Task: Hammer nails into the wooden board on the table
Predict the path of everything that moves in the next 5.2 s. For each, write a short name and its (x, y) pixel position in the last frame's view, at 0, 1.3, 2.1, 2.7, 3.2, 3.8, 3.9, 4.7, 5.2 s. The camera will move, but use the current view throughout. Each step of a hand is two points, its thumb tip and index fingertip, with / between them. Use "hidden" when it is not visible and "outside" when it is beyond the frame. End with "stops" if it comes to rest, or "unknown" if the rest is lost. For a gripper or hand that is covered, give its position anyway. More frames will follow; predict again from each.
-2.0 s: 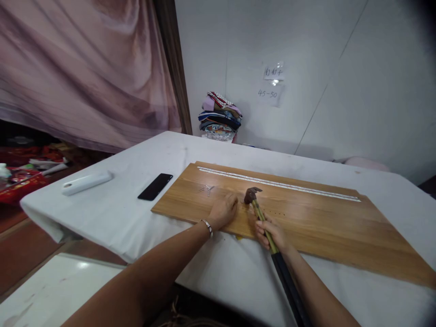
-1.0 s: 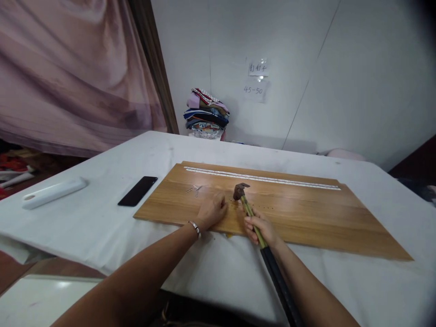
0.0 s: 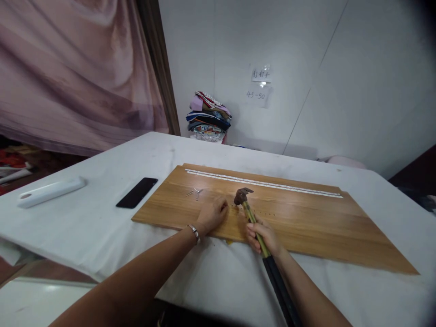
left hand: (225, 207)/(226, 210) (227, 207)/(228, 211) (227, 206)/(227, 212) (227, 206)/(227, 212) (227, 206)/(227, 212) (227, 206)/(228, 212) (227, 207)/(227, 211) (198, 199)/(198, 201) (195, 198)/(195, 202)

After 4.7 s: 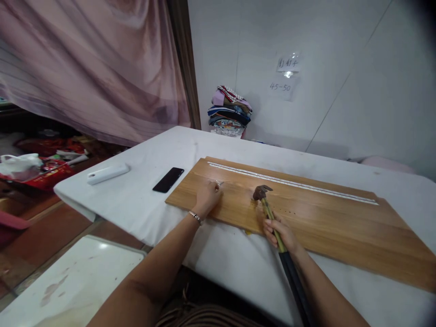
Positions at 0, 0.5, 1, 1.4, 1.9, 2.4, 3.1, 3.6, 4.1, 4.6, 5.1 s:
left hand: (219, 190)/(219, 191) (216, 188)/(216, 192) (217, 193)/(218, 195) (217, 193)/(218, 195) (220, 196)/(221, 199) (226, 196)/(227, 200) (223, 187)/(224, 188) (229, 199)/(230, 202) stops

